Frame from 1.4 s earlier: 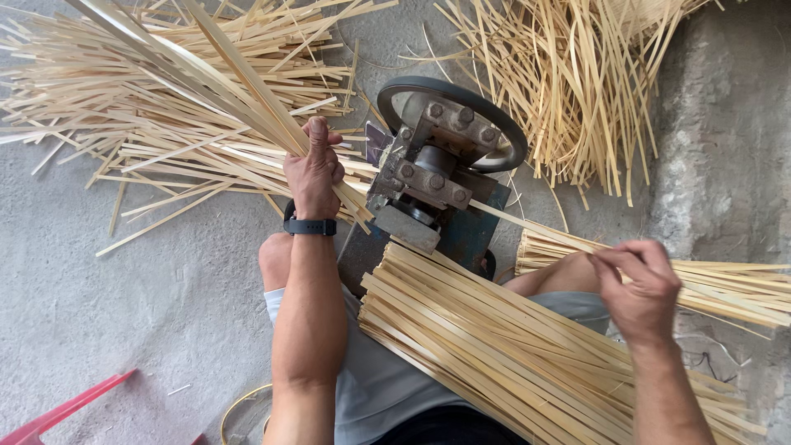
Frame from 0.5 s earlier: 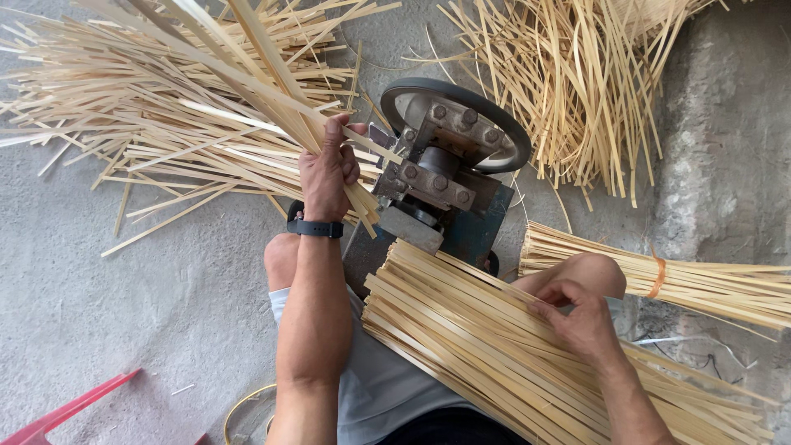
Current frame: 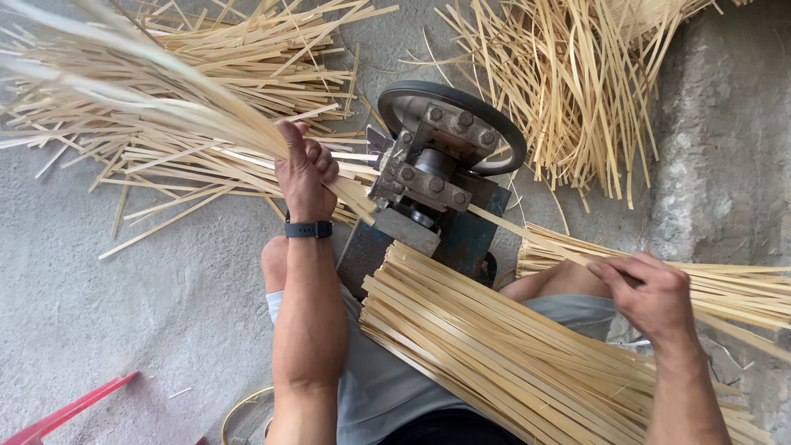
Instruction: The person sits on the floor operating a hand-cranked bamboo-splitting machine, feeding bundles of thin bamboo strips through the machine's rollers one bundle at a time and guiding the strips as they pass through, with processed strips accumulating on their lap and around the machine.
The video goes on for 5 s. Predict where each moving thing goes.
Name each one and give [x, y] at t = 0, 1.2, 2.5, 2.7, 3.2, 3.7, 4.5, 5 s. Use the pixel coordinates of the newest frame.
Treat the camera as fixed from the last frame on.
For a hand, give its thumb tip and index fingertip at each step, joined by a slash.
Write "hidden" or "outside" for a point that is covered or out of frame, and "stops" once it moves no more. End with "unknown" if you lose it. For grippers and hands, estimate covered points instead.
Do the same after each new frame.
bunch of split bamboo strips: [210, 111] [242, 95] [245, 92] [245, 95] [200, 112] [217, 113] [272, 101] [200, 114]
thin bamboo strip: hidden hidden [532, 237] [493, 218] hidden hidden hidden hidden
thin bamboo strip: hidden hidden hidden hidden [621, 274] [607, 274] [358, 158] hidden
left hand: [282, 127]/[306, 129] [312, 127]/[327, 134] [325, 127]/[339, 130] [319, 126]/[341, 129] [269, 124]/[297, 125] [292, 123]/[300, 140] [345, 140]/[348, 138] [280, 133]/[292, 130]
right hand: [598, 267]/[603, 259] [527, 295]/[525, 285] [561, 248]/[565, 242] [551, 269]/[557, 264] [614, 276]/[617, 269] [546, 246]/[546, 239] [530, 303]/[533, 285] [550, 304]/[550, 296]

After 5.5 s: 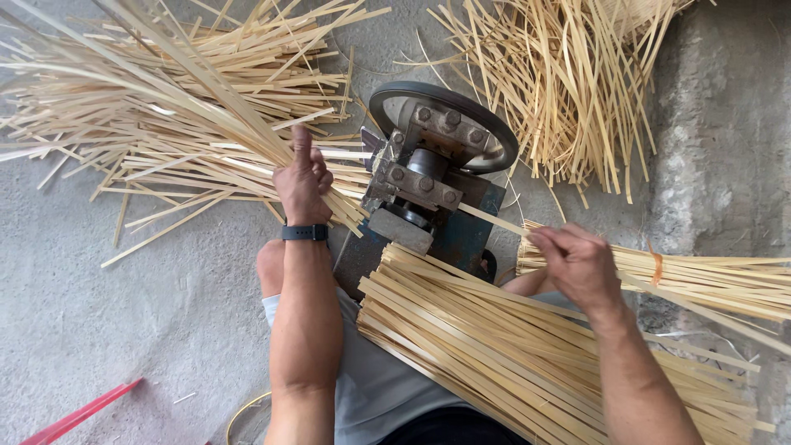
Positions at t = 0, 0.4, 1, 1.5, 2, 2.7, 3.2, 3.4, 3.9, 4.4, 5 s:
bunch of split bamboo strips: [222, 105] [258, 96] stops
thin bamboo strip: [612, 272] [552, 246] hidden hidden hidden hidden hidden hidden hidden hidden hidden
thin bamboo strip: hidden hidden [609, 279] [563, 249] hidden hidden hidden hidden hidden hidden hidden
thin bamboo strip: hidden hidden hidden hidden [575, 318] [579, 317] [612, 267] [588, 257] hidden hidden hidden
thin bamboo strip: hidden hidden hidden hidden hidden hidden hidden hidden [576, 317] [613, 258] [578, 251]
left hand: [298, 127]/[306, 145] [323, 129]/[338, 137] [318, 130]/[327, 137] [328, 135]/[334, 132] [321, 130]/[331, 136] [321, 130]/[329, 135] [327, 133]/[333, 134] stops
right hand: [529, 237]/[532, 230] [544, 253]/[550, 254] [594, 277]/[593, 269] [540, 243]/[540, 236] [530, 304]/[532, 300] [537, 311]/[541, 305] [565, 251]/[571, 244] [536, 247]/[541, 231] [539, 304]/[540, 299] [595, 255]/[603, 247] [552, 271]/[581, 235]

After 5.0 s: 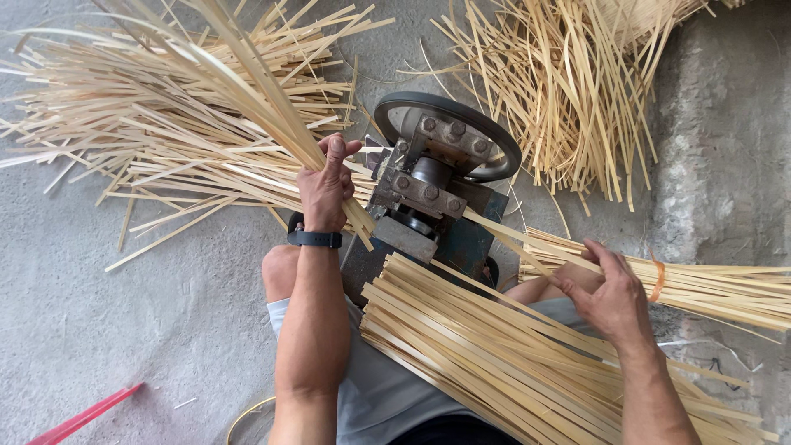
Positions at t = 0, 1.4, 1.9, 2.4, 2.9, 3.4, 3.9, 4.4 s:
thin bamboo strip: hidden [605, 290] [579, 265] hidden hidden hidden hidden hidden
thin bamboo strip: hidden hidden hidden [580, 323] [582, 333] [624, 281] [580, 261] hidden
thin bamboo strip: hidden hidden hidden hidden hidden hidden [594, 338] [618, 284]
right hand: [555, 279]/[584, 244] [584, 289]/[581, 286] [509, 264]/[518, 244] [525, 303]/[527, 289] [523, 317]/[528, 314] [594, 264]/[602, 264] [491, 310]/[500, 296] [592, 266]/[589, 262]

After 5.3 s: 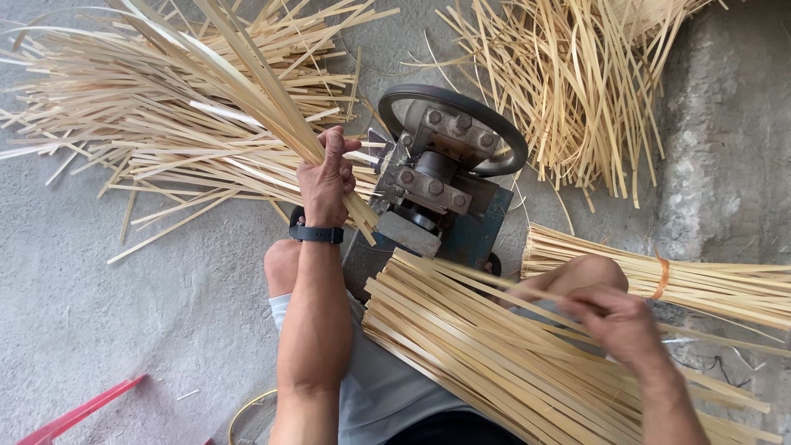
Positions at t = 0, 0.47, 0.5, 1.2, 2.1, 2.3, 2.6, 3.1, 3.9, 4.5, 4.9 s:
thin bamboo strip: [599, 309] [617, 272] [616, 273] hidden hidden hidden hidden hidden hidden hidden hidden
thin bamboo strip: hidden hidden hidden [592, 314] [504, 215] hidden hidden hidden hidden hidden hidden
thin bamboo strip: hidden hidden hidden hidden hidden [591, 317] [621, 268] [540, 237] hidden hidden hidden
thin bamboo strip: hidden hidden hidden hidden hidden hidden hidden hidden [620, 263] [507, 211] hidden
right hand: [564, 311]/[567, 308] [543, 246]/[546, 234] [533, 246]/[535, 231] [551, 306]/[547, 296] [500, 308]/[500, 303] [531, 302]/[525, 297] [584, 251]/[590, 249] [493, 296]/[493, 287] [590, 257]/[594, 250] [515, 320]/[515, 316] [533, 316]/[542, 306]

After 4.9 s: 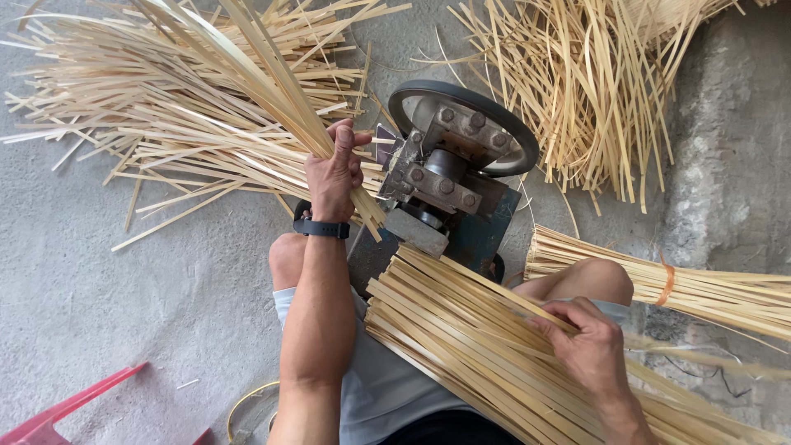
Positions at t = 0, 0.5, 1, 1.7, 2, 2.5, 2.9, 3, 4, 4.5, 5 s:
bunch of split bamboo strips: [277, 91] [278, 90] [276, 90] [272, 87] [276, 87] [256, 89] [221, 98] [234, 92] [246, 93] [252, 90] [267, 89]
thin bamboo strip: [587, 336] [624, 280] [510, 213] hidden hidden hidden hidden hidden hidden hidden hidden
thin bamboo strip: hidden hidden [575, 303] [612, 273] [500, 219] hidden hidden hidden hidden hidden hidden
thin bamboo strip: hidden hidden hidden hidden hidden [631, 290] [608, 275] [559, 248] hidden hidden hidden
thin bamboo strip: hidden hidden hidden hidden hidden hidden hidden hidden [626, 332] [616, 276] [510, 221]
left hand: [342, 129]/[351, 120] [344, 128]/[351, 122] [341, 129]/[349, 122] [336, 128]/[346, 122] [344, 127]/[353, 124] [321, 123]/[336, 122] [305, 123]/[316, 134] [313, 125]/[322, 138] [315, 124]/[323, 144] [329, 130]/[333, 131] [338, 126]/[349, 130]
right hand: [535, 318]/[544, 309] [603, 266]/[610, 264] [501, 288]/[506, 282] [506, 248]/[515, 227] [499, 303]/[502, 296] [594, 275]/[604, 269] [502, 258]/[505, 249] [489, 277]/[493, 267] [594, 331]/[595, 324] [612, 277]/[619, 272] [564, 277]/[576, 264]

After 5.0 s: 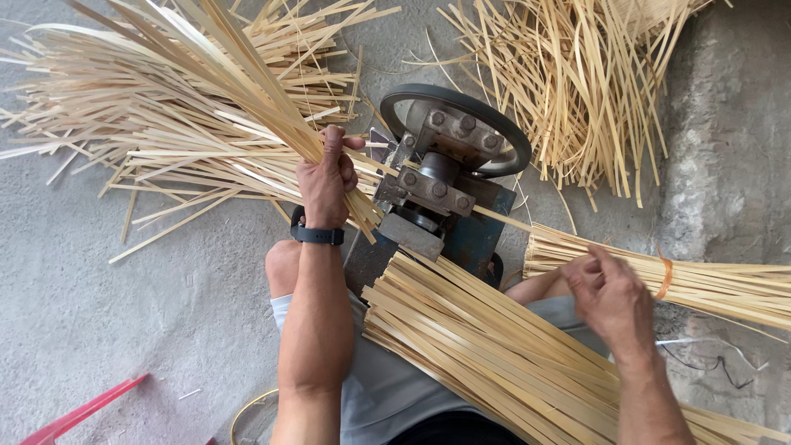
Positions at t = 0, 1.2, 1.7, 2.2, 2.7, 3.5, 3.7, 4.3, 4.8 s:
bunch of split bamboo strips: [260, 96] [238, 99] [238, 98] [248, 98] [262, 99] [235, 106] [253, 103] [271, 95] [214, 128]
thin bamboo strip: hidden [595, 270] [607, 283] [597, 261] [568, 238] hidden hidden hidden hidden
thin bamboo strip: hidden hidden hidden hidden hidden [626, 268] [573, 249] hidden hidden
thin bamboo strip: hidden hidden hidden hidden hidden hidden hidden [547, 326] [584, 309]
left hand: [331, 131]/[343, 135] [318, 131]/[322, 134] [307, 131]/[329, 135] [318, 132]/[332, 136] [340, 129]/[346, 121] [314, 126]/[326, 122] [327, 128]/[337, 128] [341, 129]/[357, 128] [283, 134]/[302, 127]
right hand: [563, 274]/[574, 260] [542, 248]/[550, 243] [592, 279]/[594, 264] [557, 250]/[558, 243] [577, 258]/[594, 239] [619, 265]/[623, 258] [556, 246]/[557, 234] [529, 317]/[531, 312] [569, 312]/[568, 304]

